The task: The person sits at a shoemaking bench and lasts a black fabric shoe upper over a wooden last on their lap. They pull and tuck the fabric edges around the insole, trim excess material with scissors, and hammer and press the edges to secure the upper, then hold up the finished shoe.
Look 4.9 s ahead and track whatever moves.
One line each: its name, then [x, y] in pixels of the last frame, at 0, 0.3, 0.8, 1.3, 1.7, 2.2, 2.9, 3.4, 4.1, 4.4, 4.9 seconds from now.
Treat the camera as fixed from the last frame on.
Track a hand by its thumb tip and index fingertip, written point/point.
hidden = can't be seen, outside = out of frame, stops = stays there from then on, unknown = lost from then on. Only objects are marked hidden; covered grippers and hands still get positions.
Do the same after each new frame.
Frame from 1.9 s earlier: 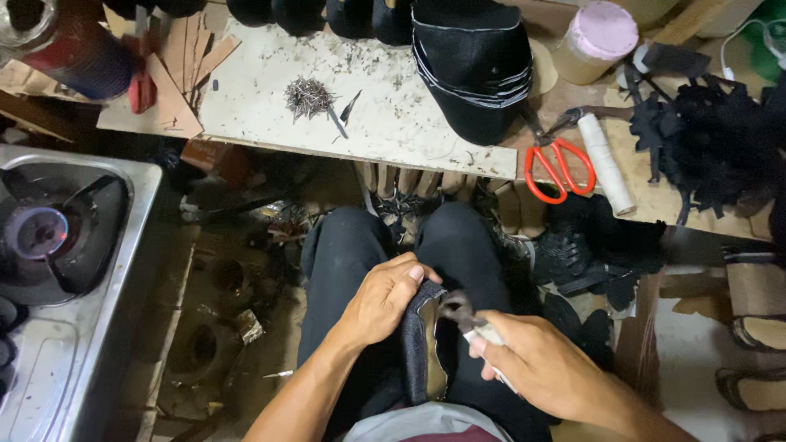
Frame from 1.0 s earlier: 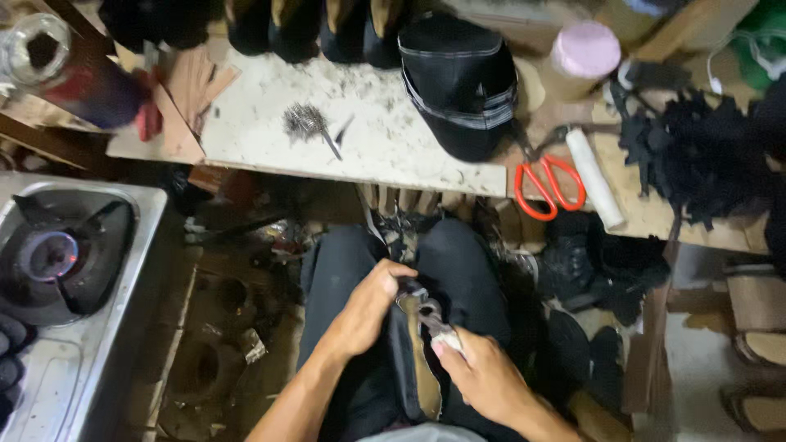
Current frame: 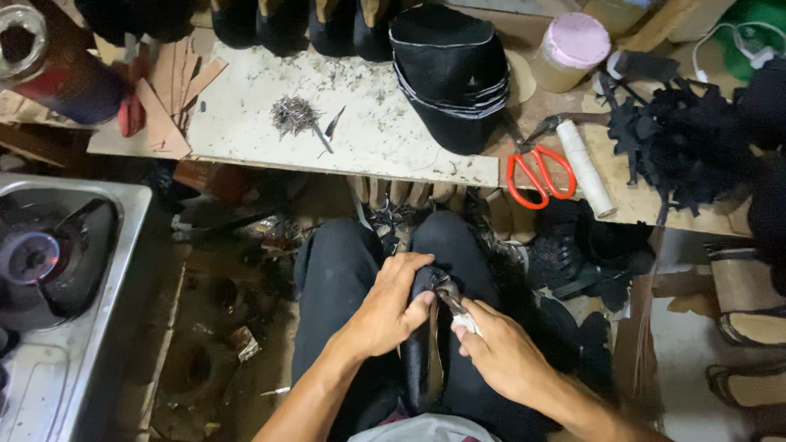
black fabric shoe on a last: [425, 338] [427, 339] [432, 345] [431, 350] [424, 349] [417, 349] [417, 346] [389, 334] [381, 307] [380, 300] [364, 273]
metal pincers with white-wrapped handles: [458, 312] [453, 303] [465, 315] [462, 325] [453, 326] [437, 322] [438, 328] [423, 355] [427, 332] [419, 328] [399, 309]
left hand: [428, 298]/[429, 258] [429, 301]/[435, 258] [434, 301]/[437, 272] [430, 307]/[434, 279] [417, 305]/[423, 280] [402, 301]/[415, 276] [384, 264]/[403, 276] [351, 275]/[373, 274] [349, 304]/[361, 292] [354, 303]/[364, 291] [353, 292]/[348, 260]
right hand: [463, 331]/[453, 297] [476, 333]/[462, 282] [475, 343]/[466, 291] [466, 349]/[459, 299] [456, 346]/[454, 310] [439, 332]/[447, 328] [437, 333]/[445, 331] [419, 360]/[421, 363] [424, 328]/[402, 332] [426, 339]/[410, 320] [408, 323]/[385, 275]

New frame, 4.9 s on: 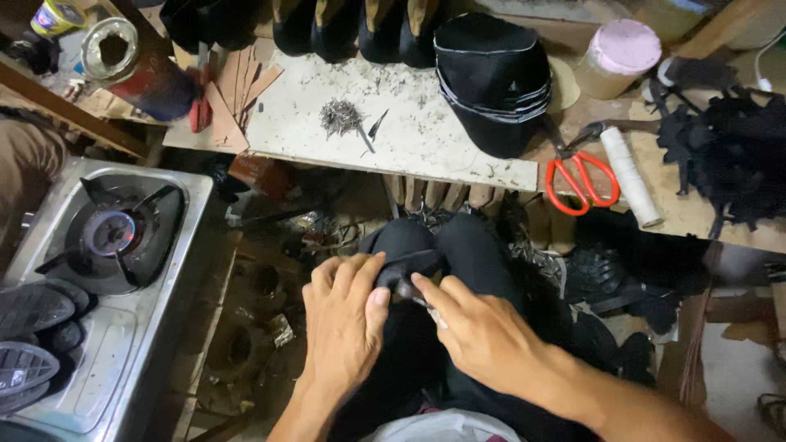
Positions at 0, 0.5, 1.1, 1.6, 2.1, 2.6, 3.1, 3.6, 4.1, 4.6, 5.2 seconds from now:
black fabric shoe on a last: [395, 273] [400, 283] [415, 271] [431, 267] [430, 265] [431, 261] [428, 255] [426, 258] [423, 254] [427, 246] [434, 249]
metal pincers with white-wrapped handles: [429, 309] [407, 333] [413, 330] [419, 327] stops
hammer with white-wrapped handle: [626, 169] [626, 169] [626, 169] [626, 169] [626, 169] [613, 165] [464, 313] [439, 305] [436, 304] [425, 289] [586, 324]
left hand: [384, 290]/[381, 258] [379, 304]/[382, 279] [344, 283]/[362, 267] [365, 271]/[380, 259] [387, 302]/[381, 258] [389, 295]/[384, 262] [388, 290]/[380, 252] [388, 293]/[367, 251] [392, 289]/[368, 243] [391, 276]/[372, 234] [408, 264]/[413, 219]
right hand: [437, 327]/[417, 276] [416, 351]/[413, 310] [453, 396]/[446, 361] [380, 283]/[377, 271] [410, 280]/[399, 266] [588, 171]/[608, 148] [453, 308]/[451, 303] [424, 318]/[424, 288] [418, 309]/[420, 291] [415, 296]/[417, 271] [506, 296]/[504, 288]

